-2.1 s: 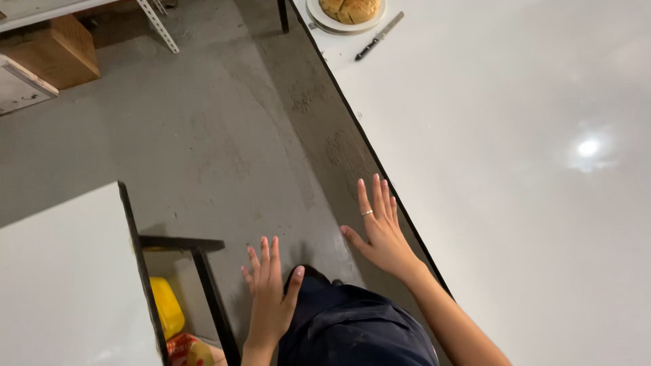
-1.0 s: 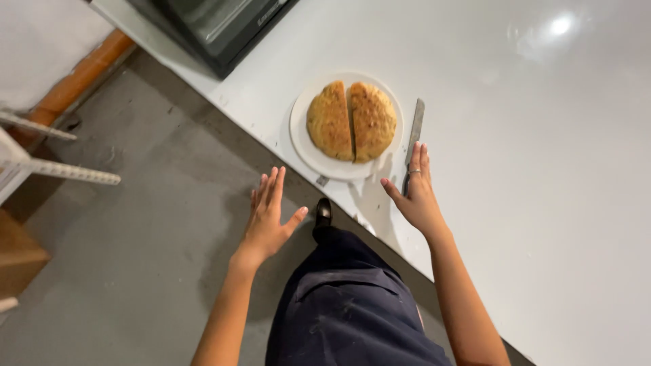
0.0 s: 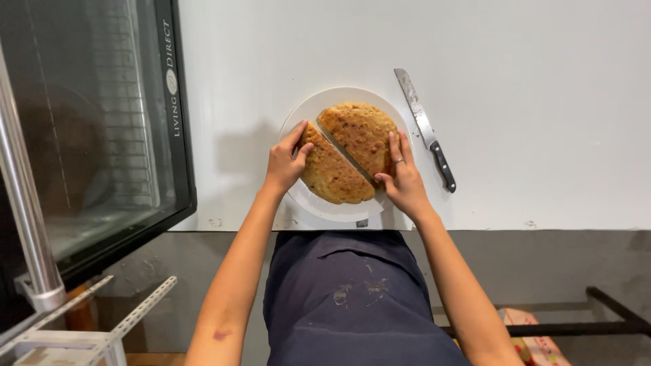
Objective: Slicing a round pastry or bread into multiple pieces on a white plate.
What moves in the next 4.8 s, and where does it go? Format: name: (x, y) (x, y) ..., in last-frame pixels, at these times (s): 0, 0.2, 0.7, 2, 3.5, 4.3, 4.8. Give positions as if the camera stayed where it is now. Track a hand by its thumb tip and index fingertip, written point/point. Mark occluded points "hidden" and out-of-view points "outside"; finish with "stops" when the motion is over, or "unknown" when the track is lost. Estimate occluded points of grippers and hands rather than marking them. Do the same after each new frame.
round golden bread: (348, 153) (345, 155) (347, 154) (361, 177) (319, 189) (320, 181) (329, 184)
round white plate: (344, 154) (344, 154) (344, 154) (357, 177) (328, 178) stops
black-handled serrated knife: (425, 128) (425, 128) (425, 128) (445, 171) (333, 262) (336, 259) (341, 233)
left hand: (310, 144)/(306, 120) (311, 151)/(304, 122) (314, 154)/(306, 124) (318, 230)/(315, 238) (299, 224)/(299, 210) (309, 230)/(312, 211) (321, 235)/(300, 184)
right hand: (376, 175)/(390, 133) (373, 177)/(387, 136) (372, 178)/(386, 137) (425, 200)/(428, 199) (345, 295)/(346, 288) (346, 280)/(349, 279) (348, 252)/(351, 250)

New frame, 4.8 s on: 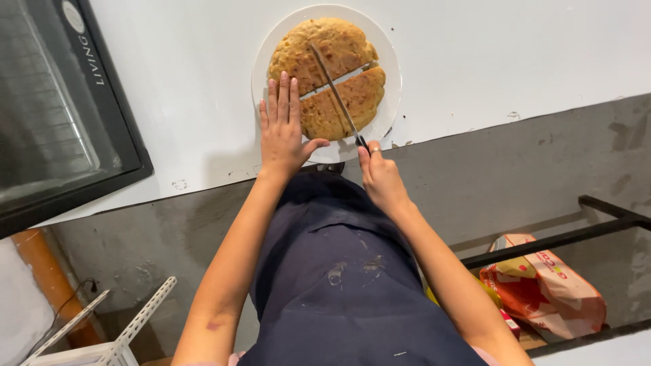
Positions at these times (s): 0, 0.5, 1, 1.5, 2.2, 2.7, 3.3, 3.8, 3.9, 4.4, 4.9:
black-handled serrated knife: (348, 114) (341, 83) (339, 71) (329, 65) (333, 74) (337, 78) (334, 86) (339, 101) (341, 104) stops
left hand: (330, 143)/(294, 81) (322, 134)/(293, 65) (320, 133)/(294, 63) (316, 134)/(291, 61) (313, 131)/(288, 60) (312, 132)/(287, 60) (312, 134)/(284, 62) (309, 132)/(281, 61) stops
right hand: (362, 150)/(365, 152) (357, 118)/(359, 104) (354, 113)/(366, 109) (345, 111)/(357, 101) (351, 125)/(356, 97) (356, 127)/(359, 100) (349, 127)/(352, 95) (358, 158)/(350, 115) (358, 160)/(351, 117) (358, 161)/(348, 119) (354, 154)/(344, 115)

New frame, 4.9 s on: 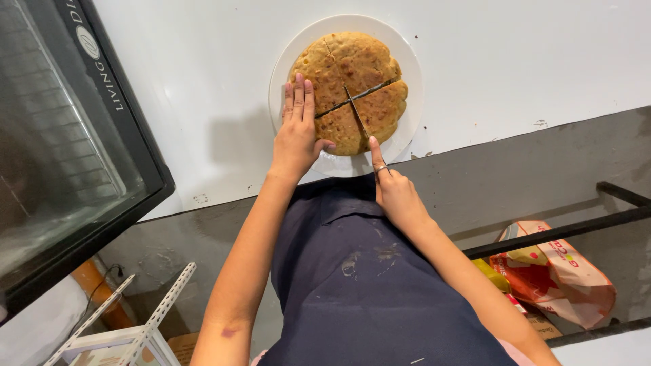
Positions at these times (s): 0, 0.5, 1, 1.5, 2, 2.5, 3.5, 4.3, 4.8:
black-handled serrated knife: (366, 132) (368, 140) (380, 164) (375, 156) (366, 146) (365, 145) (369, 159) (380, 182) (376, 173)
left hand: (333, 148)/(308, 84) (351, 141)/(305, 81) (351, 133)/(307, 80) (351, 137)/(310, 81) (353, 138)/(311, 81) (349, 133)/(306, 80) stops
right hand: (380, 177)/(371, 140) (378, 174)/(382, 149) (393, 207)/(399, 201) (383, 195)/(393, 190) (374, 177)/(382, 172) (372, 181)/(383, 174) (382, 203)/(390, 198) (392, 226)/(403, 216) (390, 215)/(400, 202)

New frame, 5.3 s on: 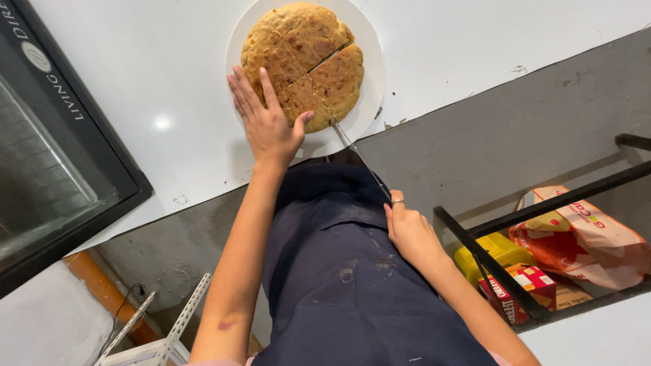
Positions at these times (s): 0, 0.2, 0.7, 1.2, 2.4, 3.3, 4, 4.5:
round golden bread: (302, 67) (304, 68) (304, 66) (305, 69) (309, 60) (308, 62) (320, 71) (320, 65)
black-handled serrated knife: (365, 165) (364, 161) (372, 166) (376, 169) (388, 18) (374, 3) outside outside
left hand: (315, 110)/(261, 70) (319, 124)/(300, 98) (321, 130)/(308, 108) (323, 130)/(307, 110) (296, 108)/(275, 109) (299, 118)/(260, 114) (269, 89)/(254, 65) (290, 48)/(272, 8)
right hand: (385, 211)/(394, 199) (386, 204)/(398, 200) (396, 212)/(405, 204) (403, 216)/(410, 206) (379, 81)/(396, 86) (354, 72)/(390, 66) (366, 47)/(392, 54) (372, 53)/(396, 57)

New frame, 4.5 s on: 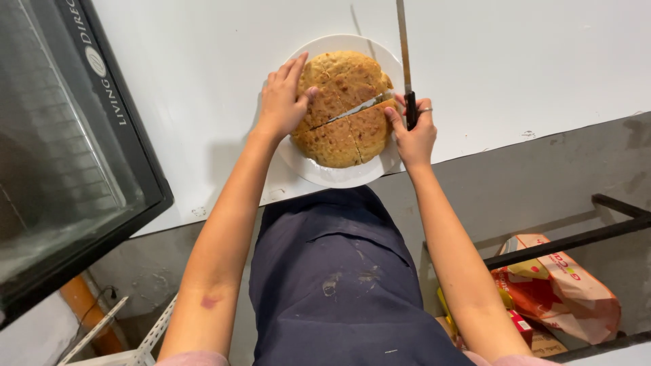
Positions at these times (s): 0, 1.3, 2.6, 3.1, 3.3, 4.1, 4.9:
round golden bread: (340, 109) (327, 116) (330, 119) (330, 119) (331, 120) (341, 112) (362, 111)
round white plate: (338, 111) (338, 111) (338, 111) (338, 111) (338, 111) (338, 111) (353, 115)
black-handled serrated knife: (406, 66) (292, 29) (295, 29) (298, 29) (304, 27) (362, 10) (438, 146)
left hand: (315, 89)/(305, 54) (305, 103)/(305, 70) (313, 107)/(309, 72) (312, 107)/(307, 73) (312, 108)/(307, 74) (307, 126)/(288, 93) (290, 154)/(277, 126)
right hand: (389, 107)/(408, 114) (321, 67)/(334, 53) (329, 80)/(336, 59) (331, 80)/(337, 59) (334, 78)/(341, 60) (374, 51)/(380, 49) (444, 188)/(441, 198)

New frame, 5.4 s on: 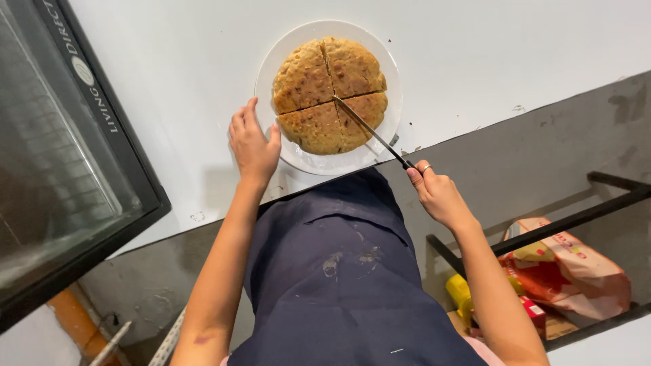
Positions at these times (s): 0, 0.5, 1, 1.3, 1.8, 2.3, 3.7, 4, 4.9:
round golden bread: (330, 96) (330, 96) (330, 96) (330, 96) (330, 96) (336, 77) (316, 77) stops
round white plate: (328, 98) (322, 85) stops
black-handled serrated knife: (384, 142) (389, 124) (389, 114) (383, 117) (381, 128) (378, 124) (361, 128) (366, 128) (372, 130)
left hand: (274, 128)/(254, 99) (342, 143)/(341, 122) (347, 147)/(338, 121) (349, 150)/(343, 120) (349, 151)/(348, 119) (342, 148)/(353, 113) (328, 145)/(338, 115) unknown
right hand: (411, 171)/(415, 179) (423, 154)/(423, 154) (424, 138)/(424, 147) (414, 144)/(415, 151) (403, 157)/(403, 163) (400, 157)/(403, 159) (379, 163)/(385, 163) (389, 159)/(394, 160) (393, 162)/(402, 162)

